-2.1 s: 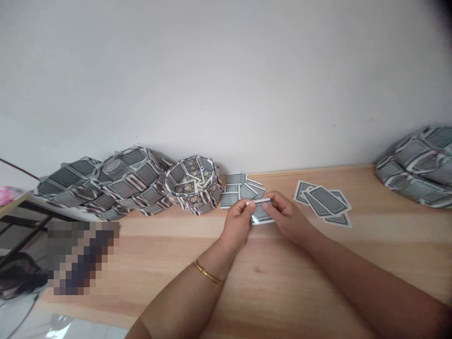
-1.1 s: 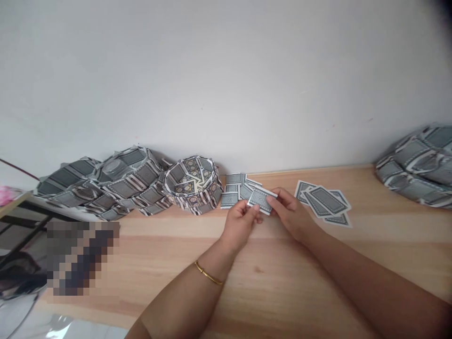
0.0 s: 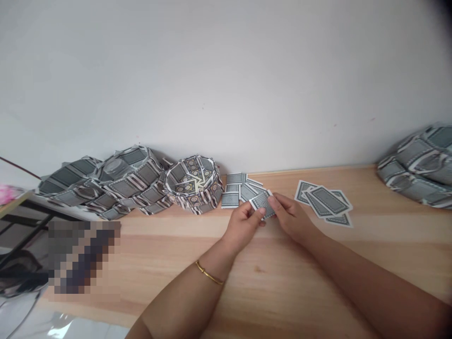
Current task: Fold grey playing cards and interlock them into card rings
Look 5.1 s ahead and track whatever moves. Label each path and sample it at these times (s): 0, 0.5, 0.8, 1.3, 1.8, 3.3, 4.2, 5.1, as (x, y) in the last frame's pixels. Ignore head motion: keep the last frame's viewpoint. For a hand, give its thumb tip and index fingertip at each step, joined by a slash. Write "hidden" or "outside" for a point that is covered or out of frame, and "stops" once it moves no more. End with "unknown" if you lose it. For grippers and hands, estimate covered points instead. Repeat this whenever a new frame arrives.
left hand: (266, 209)/(267, 210) (267, 210)/(266, 212) (268, 211)/(267, 213) (268, 212)/(265, 216) (269, 212)/(266, 216) (271, 214)/(265, 219) (258, 203)/(255, 215) (263, 205)/(262, 205)

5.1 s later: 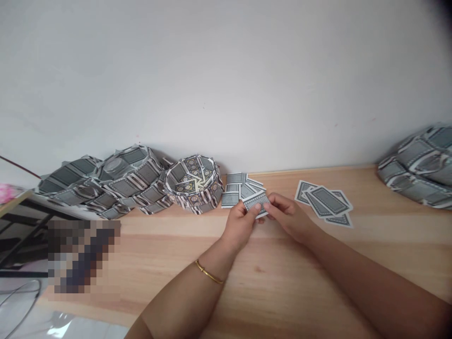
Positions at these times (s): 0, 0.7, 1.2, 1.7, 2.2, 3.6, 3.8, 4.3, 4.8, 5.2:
left hand: (263, 205)/(262, 204) (265, 208)/(265, 210) (264, 208)/(264, 208) (275, 220)/(273, 208) (266, 208)/(266, 209) (268, 211)/(268, 215) (268, 211)/(267, 216) (263, 207)/(264, 211) (266, 209)/(268, 212) (267, 211)/(267, 214)
right hand: (263, 205)/(270, 214) (266, 201)/(270, 210) (266, 202)/(269, 210) (268, 199)/(269, 206) (269, 198)/(267, 201) (267, 200)/(273, 213) (266, 201)/(269, 209) (265, 206)/(267, 210) stops

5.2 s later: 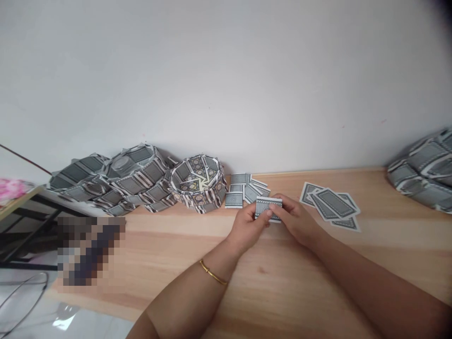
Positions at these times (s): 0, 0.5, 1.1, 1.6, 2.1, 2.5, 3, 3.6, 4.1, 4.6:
folded grey playing card piece: (268, 209) (264, 206) (267, 206) (267, 204) (265, 210) (263, 214) (260, 213) (263, 215) (266, 211) (273, 206)
left hand: (272, 212)/(272, 215) (266, 205)/(265, 207) (272, 210)/(273, 209) (266, 207)/(259, 216) (255, 202)/(257, 205) (253, 199)/(258, 208) (255, 202)/(257, 205) (254, 201)/(254, 212) (271, 209)/(264, 207) (270, 206)/(265, 211)
right hand: (270, 206)/(272, 210) (272, 204)/(274, 210) (273, 202)/(271, 204) (269, 205)/(271, 211) (265, 208)/(270, 214) (267, 205)/(271, 215) (259, 207)/(264, 208) (269, 202)/(267, 211) (273, 197)/(276, 209) (281, 192)/(271, 199)

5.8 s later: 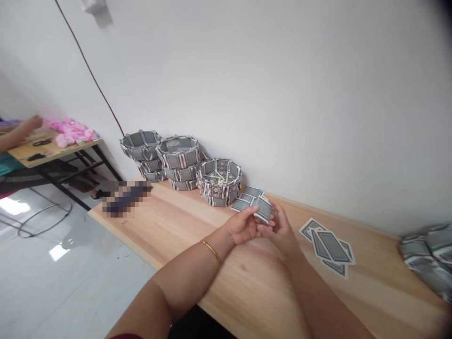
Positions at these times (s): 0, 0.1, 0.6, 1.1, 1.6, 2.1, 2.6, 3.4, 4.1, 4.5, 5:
right hand: (260, 224)/(268, 201) (260, 223)/(268, 203) (259, 225)/(262, 208) (260, 224)/(261, 207) (264, 223)/(261, 207) (264, 225)/(261, 207) (266, 225)/(263, 208) (266, 225)/(263, 207) (269, 223)/(264, 208) (275, 220)/(263, 210) (275, 215)/(261, 209)

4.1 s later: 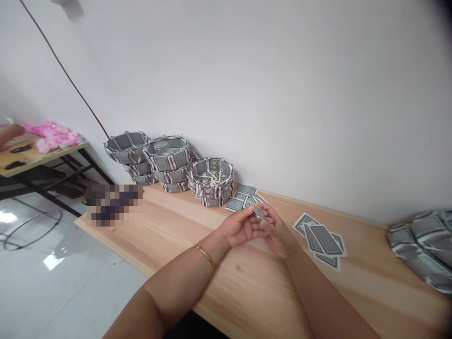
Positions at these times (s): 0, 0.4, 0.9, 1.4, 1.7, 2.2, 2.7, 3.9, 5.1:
folded grey playing card piece: (259, 212) (257, 210) (257, 209) (255, 211) (255, 210) (257, 207) (256, 208) (264, 229) (259, 212)
left hand: (254, 206)/(267, 213) (249, 202)/(267, 214) (245, 200)/(264, 216) (246, 201)/(265, 213) (245, 200)/(265, 211) (251, 203)/(261, 209) (256, 210)/(257, 212) (260, 214)/(256, 224) (259, 210)/(262, 210)
right hand: (262, 222)/(257, 207) (267, 219)/(256, 209) (268, 214)/(254, 208) (262, 218)/(254, 206) (255, 221)/(258, 202) (255, 216)/(262, 200) (264, 211)/(263, 206) (268, 212)/(263, 221) (251, 223)/(254, 208)

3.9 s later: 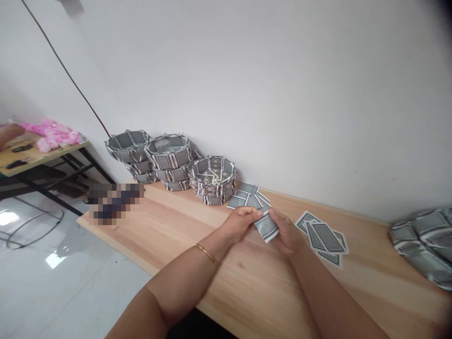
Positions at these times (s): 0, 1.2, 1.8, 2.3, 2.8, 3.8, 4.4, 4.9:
folded grey playing card piece: (267, 227) (262, 210) (254, 212) (254, 212) (250, 216) (259, 207) (259, 209) (259, 211)
left hand: (263, 212)/(258, 221) (262, 208)/(265, 208) (255, 201)/(266, 206) (250, 199)/(266, 205) (246, 195)/(265, 210) (253, 201)/(269, 209) (258, 206)/(267, 210) (259, 208)/(268, 210)
right hand: (271, 210)/(266, 219) (254, 221)/(257, 206) (251, 223)/(258, 206) (252, 222)/(255, 202) (249, 227)/(251, 206) (256, 220)/(259, 201) stops

